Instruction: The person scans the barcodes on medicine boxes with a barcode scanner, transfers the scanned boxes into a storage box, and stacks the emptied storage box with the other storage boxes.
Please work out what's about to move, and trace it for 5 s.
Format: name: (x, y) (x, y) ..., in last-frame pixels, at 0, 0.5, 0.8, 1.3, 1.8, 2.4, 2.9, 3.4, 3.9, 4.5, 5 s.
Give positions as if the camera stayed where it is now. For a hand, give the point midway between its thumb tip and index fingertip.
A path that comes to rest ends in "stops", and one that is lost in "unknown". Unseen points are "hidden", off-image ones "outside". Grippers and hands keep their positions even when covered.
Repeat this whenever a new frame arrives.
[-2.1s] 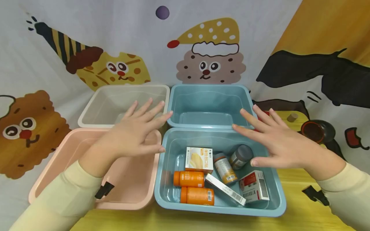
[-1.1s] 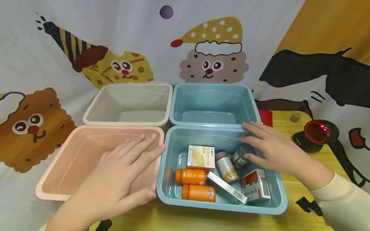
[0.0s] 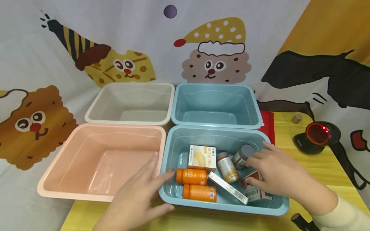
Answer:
red and white medicine box: (254, 188) (254, 188) (254, 188) (253, 176) (252, 155) (263, 142) (288, 130) (300, 141) (309, 150) (307, 148) (299, 121)
left hand: (175, 190) (176, 191) (176, 190) (174, 187) (172, 182) (174, 180) (177, 179) stops
right hand: (248, 177) (252, 193) (253, 192) (248, 177) (265, 153) (283, 141) (297, 138) unknown

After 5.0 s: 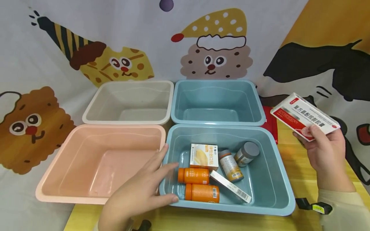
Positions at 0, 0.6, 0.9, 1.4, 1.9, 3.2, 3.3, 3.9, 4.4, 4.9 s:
red and white medicine box: (304, 117) (257, 105) (250, 100) (237, 113) (232, 114) (231, 119) (231, 120) (238, 121) stops
right hand: (316, 119) (270, 105) (261, 100) (242, 114) (234, 117) (234, 124) (234, 125) (235, 119) (233, 121) (220, 147)

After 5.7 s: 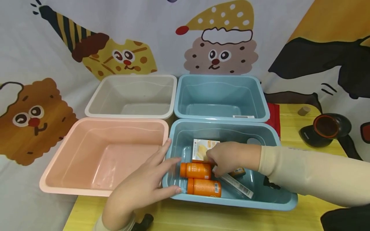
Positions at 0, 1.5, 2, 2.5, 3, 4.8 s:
green and white medicine box: (235, 184) (233, 158) (242, 142) (286, 135) hidden hidden
right hand: (215, 172) (234, 154) (254, 138) (299, 130) unknown

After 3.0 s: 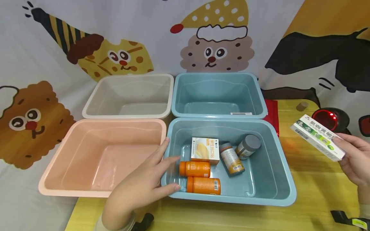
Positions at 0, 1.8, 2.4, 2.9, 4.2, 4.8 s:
green and white medicine box: hidden hidden (247, 100) (239, 109) (238, 107) hidden

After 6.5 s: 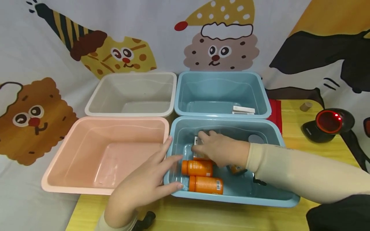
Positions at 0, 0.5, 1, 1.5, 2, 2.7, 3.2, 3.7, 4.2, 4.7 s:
yellow-orange and white medicine box: (200, 148) (202, 148) (210, 147) (217, 146) (208, 148) (207, 148) (206, 146) (208, 149) (222, 147) (261, 125)
right hand: (206, 158) (207, 158) (199, 155) (201, 154) (216, 153) (217, 153) (216, 150) (217, 150) (226, 144) (270, 121)

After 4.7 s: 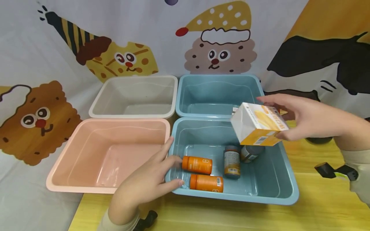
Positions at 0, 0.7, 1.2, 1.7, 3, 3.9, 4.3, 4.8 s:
yellow-orange and white medicine box: (259, 124) (299, 122) (304, 129) (306, 126) (270, 79) (242, 97) (240, 101) (232, 105)
right hand: (268, 121) (308, 120) (314, 127) (317, 122) (279, 78) (247, 96) (245, 100) (244, 106)

